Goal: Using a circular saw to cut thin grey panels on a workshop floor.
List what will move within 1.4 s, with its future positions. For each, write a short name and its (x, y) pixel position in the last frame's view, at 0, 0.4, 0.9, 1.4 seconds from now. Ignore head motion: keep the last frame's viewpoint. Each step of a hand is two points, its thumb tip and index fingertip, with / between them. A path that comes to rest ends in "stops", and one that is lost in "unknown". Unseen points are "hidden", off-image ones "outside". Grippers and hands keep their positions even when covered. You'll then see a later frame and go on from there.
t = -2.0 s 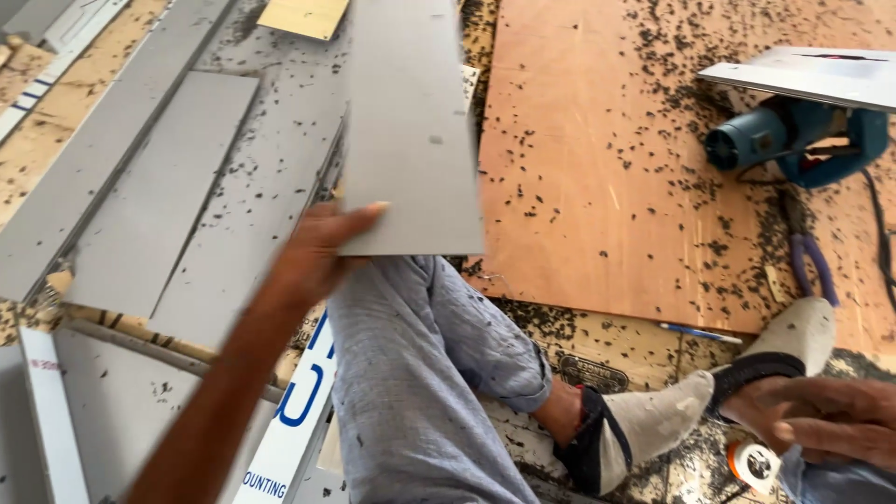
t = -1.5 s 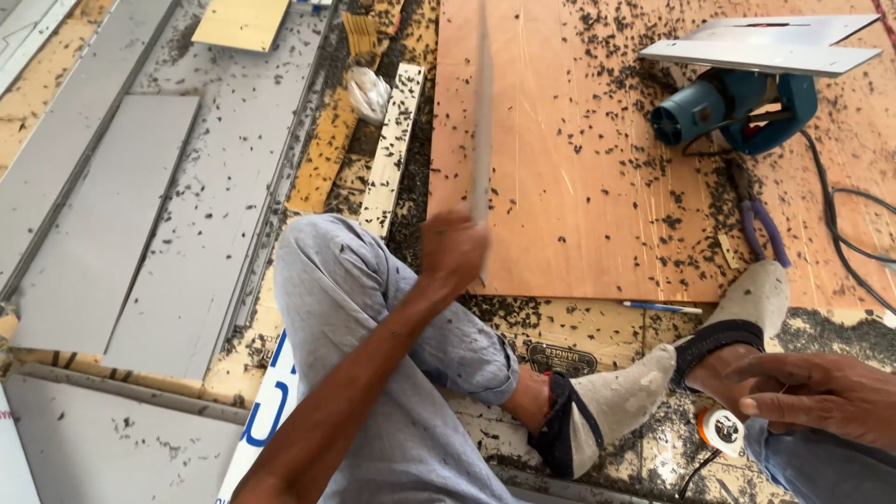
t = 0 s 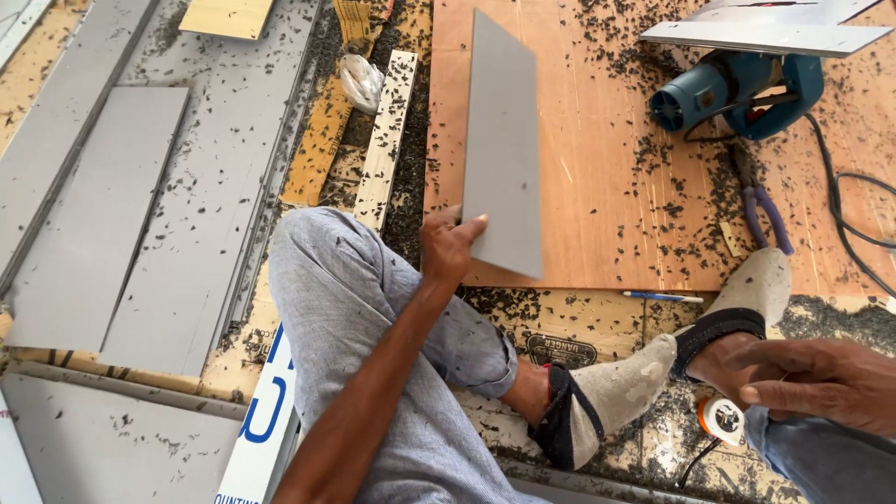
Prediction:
left hand: (480, 219)/(484, 214) (496, 236)/(476, 165) (541, 233)/(523, 177) (537, 259)/(544, 203)
right hand: (748, 386)/(746, 364) (737, 394)/(736, 378) (714, 392)/(702, 377) (708, 398)/(705, 390)

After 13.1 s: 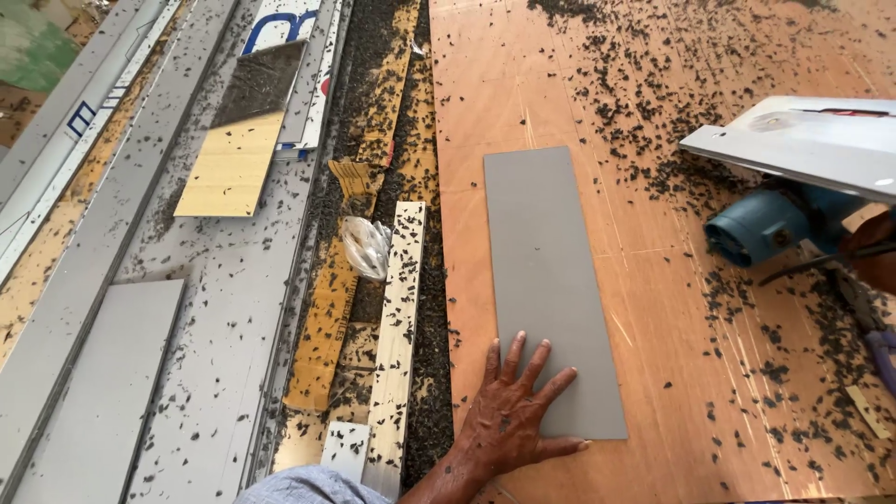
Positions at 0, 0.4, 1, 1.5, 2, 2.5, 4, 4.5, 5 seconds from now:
blue circular saw: hidden hidden (786, 408) (741, 464) (727, 476) (712, 482) (698, 481) (689, 474) (691, 468)
left hand: (581, 448)/(567, 373) (580, 452)/(563, 370) (584, 441)/(560, 349) (548, 377)/(539, 336) (530, 343)/(521, 315) (527, 352)/(526, 319) (521, 362)/(527, 319) stops

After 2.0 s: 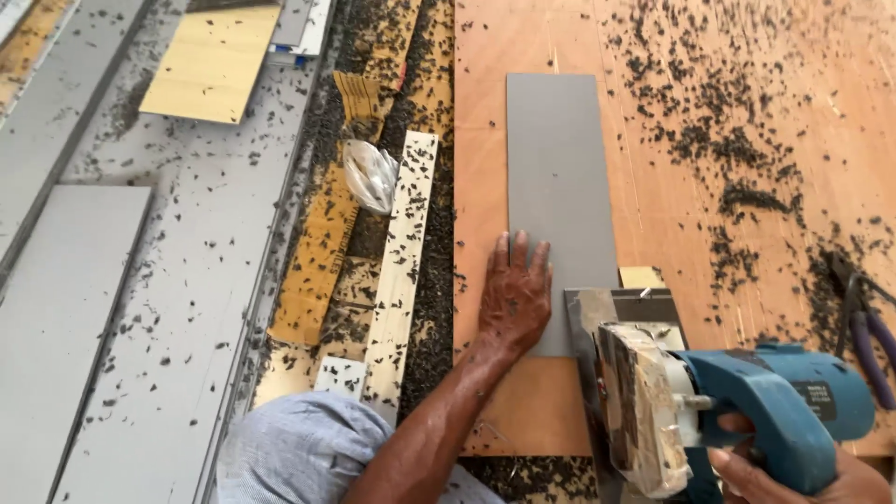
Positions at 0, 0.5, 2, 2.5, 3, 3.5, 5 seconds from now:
blue circular saw: (714, 406) (702, 409) (692, 407) (685, 400) (687, 395) (683, 386) hidden
left hand: (546, 271)/(539, 244) (540, 280)/(543, 248) (532, 291)/(544, 249) (531, 289)/(543, 249) (534, 290)/(551, 250) (535, 291)/(555, 252) (533, 91)/(525, 70)
right hand: (726, 455)/(744, 426) (705, 461)/(725, 437) (696, 470)/(706, 445) (683, 465)/(694, 447) (697, 461)/(705, 438) (694, 452)/(702, 443) unknown

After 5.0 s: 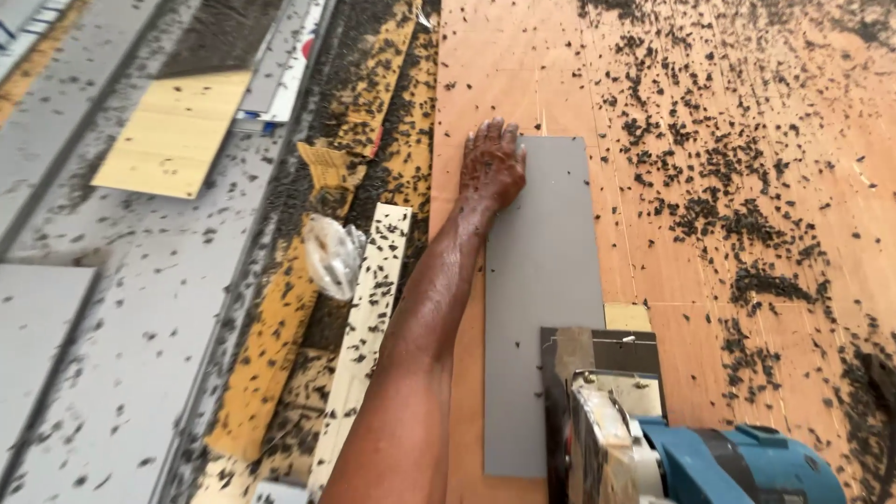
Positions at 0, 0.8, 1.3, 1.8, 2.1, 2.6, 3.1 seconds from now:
blue circular saw: hidden hidden (678, 358) (654, 292) (645, 274) (636, 236) (635, 194)

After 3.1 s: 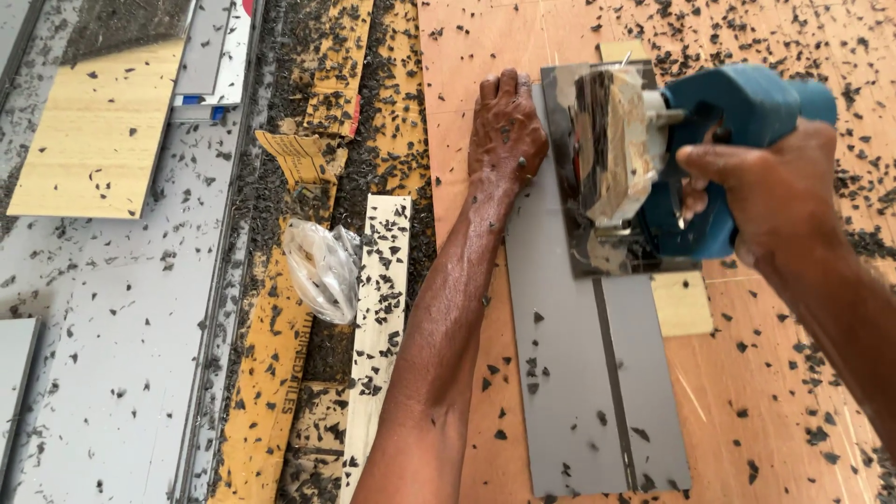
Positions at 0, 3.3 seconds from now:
left hand: (524, 108)/(518, 73) (529, 158)/(531, 109)

